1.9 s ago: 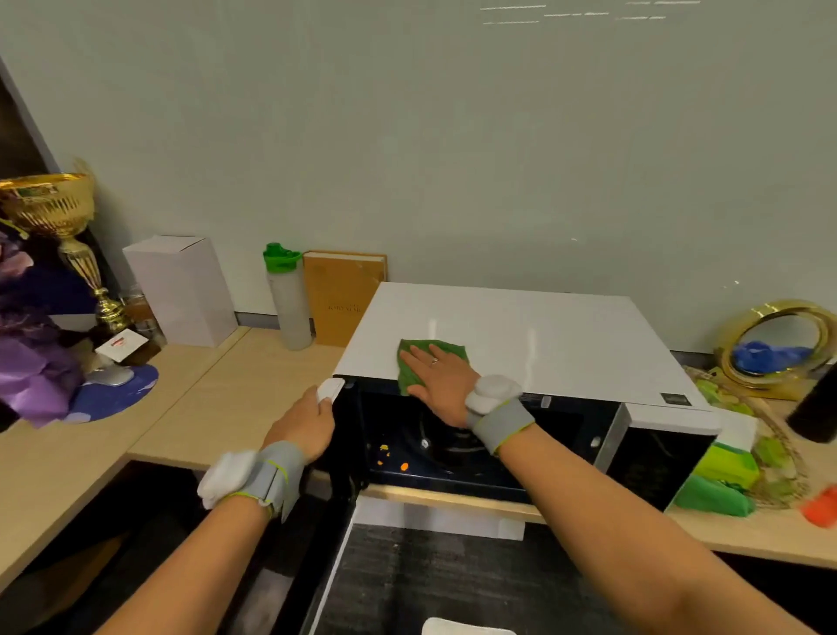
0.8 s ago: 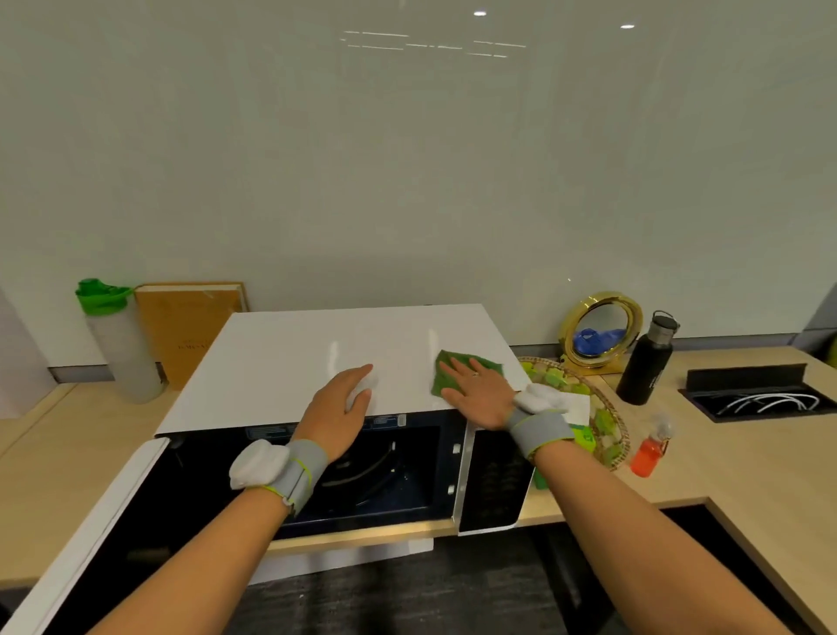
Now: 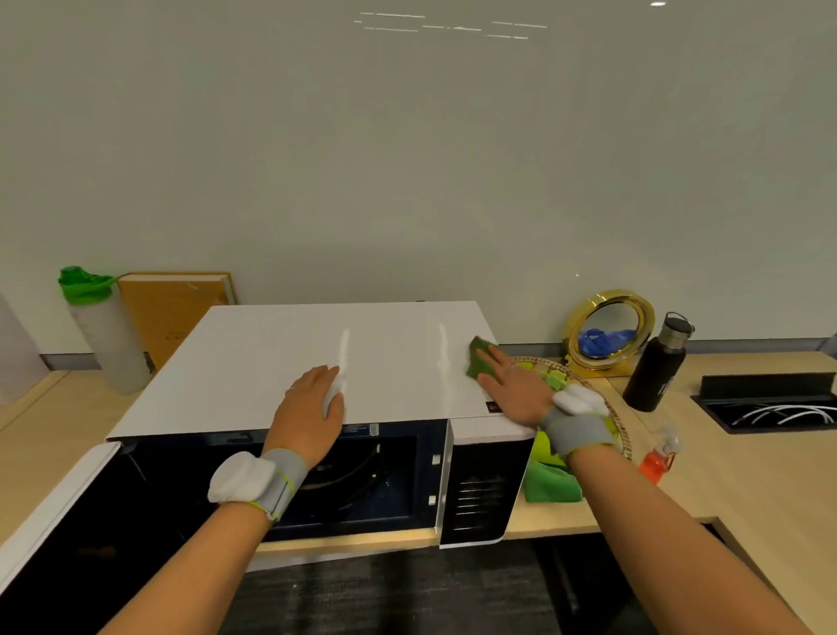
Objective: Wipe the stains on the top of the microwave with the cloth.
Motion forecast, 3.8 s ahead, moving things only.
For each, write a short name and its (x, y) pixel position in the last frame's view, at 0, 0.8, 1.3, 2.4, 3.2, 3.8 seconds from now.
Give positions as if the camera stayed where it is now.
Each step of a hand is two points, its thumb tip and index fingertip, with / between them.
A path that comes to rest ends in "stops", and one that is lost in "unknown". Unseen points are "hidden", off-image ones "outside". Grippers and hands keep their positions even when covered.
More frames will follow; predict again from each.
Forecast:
dark green cloth: (484, 359) (419, 414) (338, 469) (493, 453) (582, 441) (558, 477)
left hand: (337, 392)/(333, 363) (335, 397)/(340, 369) (232, 414)/(247, 398) (376, 421)/(393, 410) (536, 400)/(540, 387) (532, 397)/(541, 390)
right hand: (480, 374)/(478, 349) (412, 431)/(403, 401) (338, 458)/(328, 464) (500, 426)/(483, 429) (581, 448)/(579, 446) (563, 478)/(554, 463)

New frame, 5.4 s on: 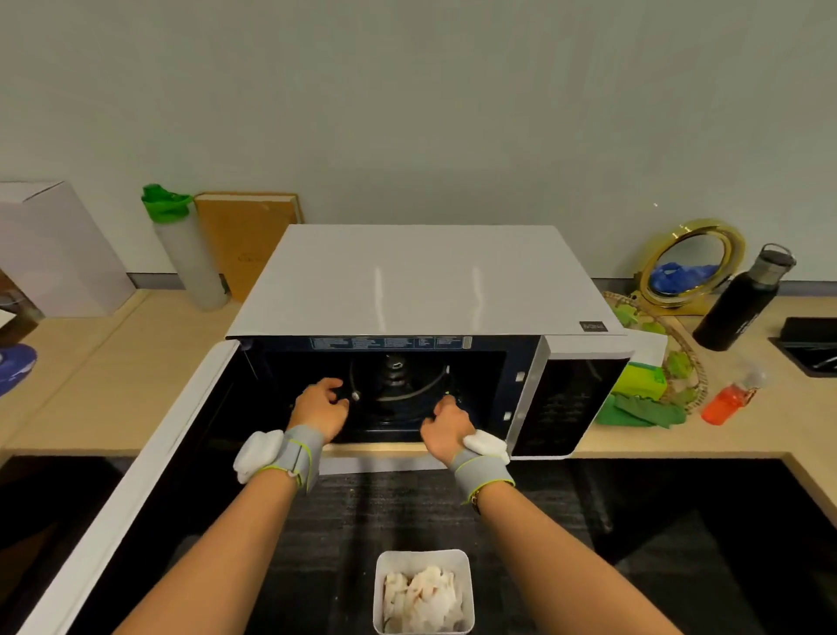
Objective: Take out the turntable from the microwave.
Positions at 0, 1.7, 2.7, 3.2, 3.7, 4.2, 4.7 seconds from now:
round glass turntable: (396, 386) (393, 386) (384, 393) (381, 438) (370, 507) (370, 612) (395, 622)
left hand: (345, 403)/(340, 386) (351, 397)/(333, 382) (333, 435)/(298, 398) (320, 514)/(272, 479) (295, 628)/(229, 574) outside outside
right hand: (429, 418)/(440, 407) (428, 410)/(437, 398) (429, 441)/(441, 416) (436, 503)/(454, 472) (453, 592)/(468, 548) outside outside

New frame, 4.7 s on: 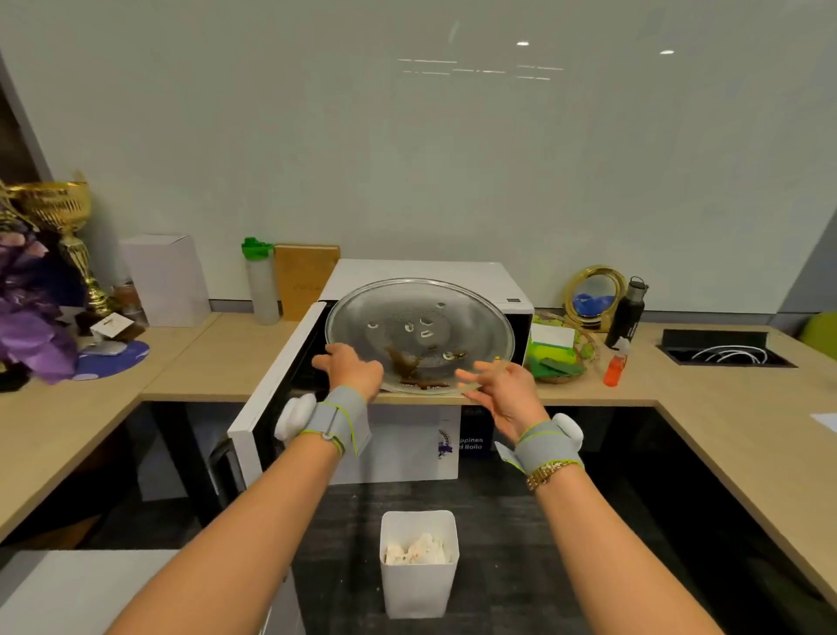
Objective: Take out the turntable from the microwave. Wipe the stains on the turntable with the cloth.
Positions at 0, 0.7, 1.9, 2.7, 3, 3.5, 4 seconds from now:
dark green cloth: (558, 367) (558, 367) (558, 367) (558, 367) (558, 367) (558, 367) (539, 366)
round glass turntable: (420, 334) (433, 275) (418, 277) stops
left hand: (364, 368)/(325, 345) (396, 289)/(377, 285) (388, 283)/(363, 265) (463, 269)/(471, 266) (510, 286)/(518, 284) (530, 297)/(523, 290) (529, 296)/(522, 289)
right hand: (472, 379)/(474, 365) (471, 293)/(470, 287) (451, 291)/(459, 285) (498, 285)/(499, 286) (547, 302)/(547, 304) (562, 355)/(561, 356) (550, 367)/(551, 365)

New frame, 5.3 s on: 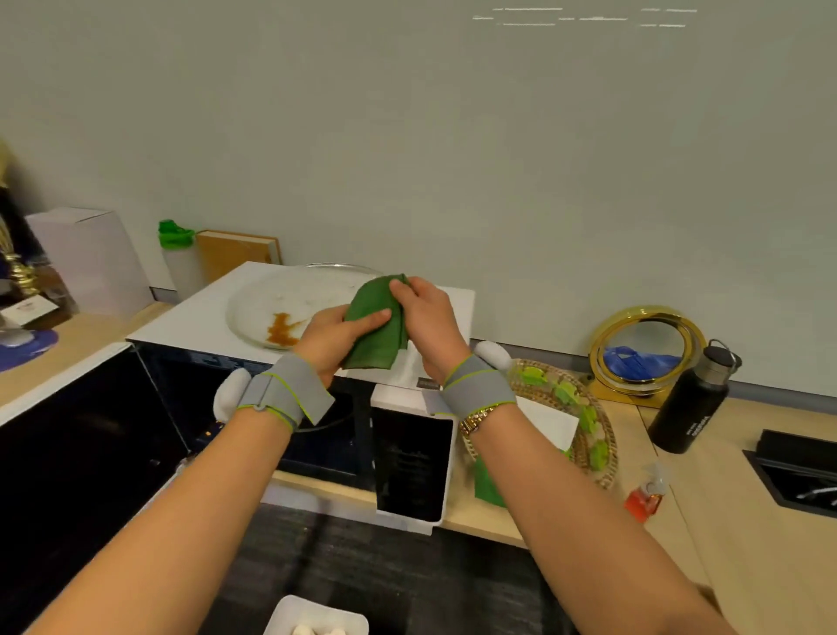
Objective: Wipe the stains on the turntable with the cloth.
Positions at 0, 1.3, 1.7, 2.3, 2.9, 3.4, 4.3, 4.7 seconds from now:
dark green cloth: (377, 322) (291, 306) (315, 311) (331, 332) (269, 310) (271, 305) (270, 308) (303, 327)
left hand: (386, 313)/(384, 314) (288, 311)/(302, 289) (308, 312)/(325, 294) (321, 334)/(349, 319) (264, 319)/(286, 300) (262, 310)/(281, 291) (259, 312)/(280, 294) (285, 329)/(312, 313)
right hand: (394, 287)/(385, 301) (370, 325)/(389, 320) (371, 328)/(387, 320) (378, 330)/(390, 325) (379, 328)/(390, 316) (384, 329)/(400, 323) (388, 327)/(406, 327) (379, 322)/(403, 330)

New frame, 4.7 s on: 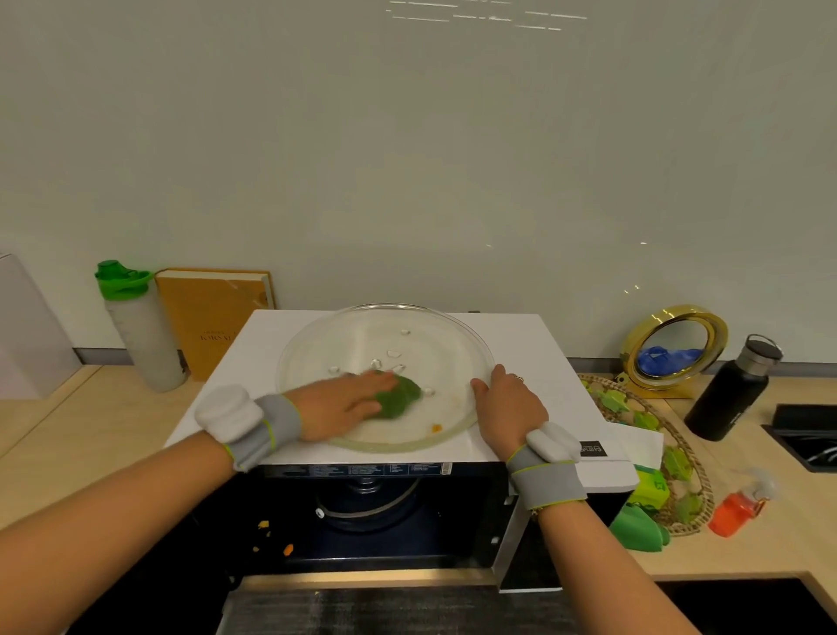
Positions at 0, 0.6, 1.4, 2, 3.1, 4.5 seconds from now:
dark green cloth: (394, 395) (373, 380) (389, 366) (411, 366) (401, 350) (468, 378)
left hand: (379, 404)/(396, 375) (366, 395)/(377, 363) (379, 371)/(392, 349) (406, 372)/(415, 347) (397, 355)/(394, 335) (457, 384)/(467, 361)
right hand: (481, 373)/(502, 376) (498, 380)/(501, 383) stops

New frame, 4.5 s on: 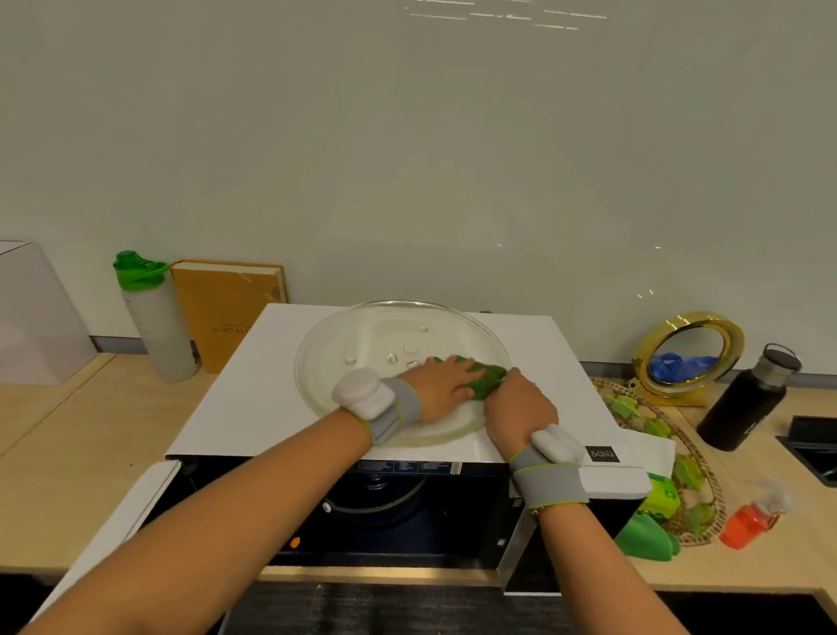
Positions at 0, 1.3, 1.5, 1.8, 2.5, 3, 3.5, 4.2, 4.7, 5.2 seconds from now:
dark green cloth: (480, 380) (419, 387) (408, 346) (413, 338) (431, 351) (434, 365) (425, 368) (420, 343) (447, 339) (446, 338)
round glass turntable: (402, 371) (389, 385) (388, 380) (381, 369) (366, 398) (373, 381) (381, 381) (382, 379) stops
left hand: (469, 385)/(479, 362) (404, 392)/(419, 366) (402, 353)/(407, 328) (406, 346)/(404, 324) (425, 353)/(427, 333) (394, 339)/(385, 310) (308, 343)/(283, 335) (309, 342)/(280, 341) (306, 343)/(277, 343) (303, 342)/(287, 318)
right hand: (509, 388)/(511, 388) (508, 384)/(504, 383) (494, 373)/(503, 377) (465, 386)/(505, 370) (485, 379)/(478, 370) (482, 374)/(484, 366) (420, 365)/(432, 358) (408, 357)/(417, 350) (449, 352)/(451, 331) (454, 346)/(453, 324)

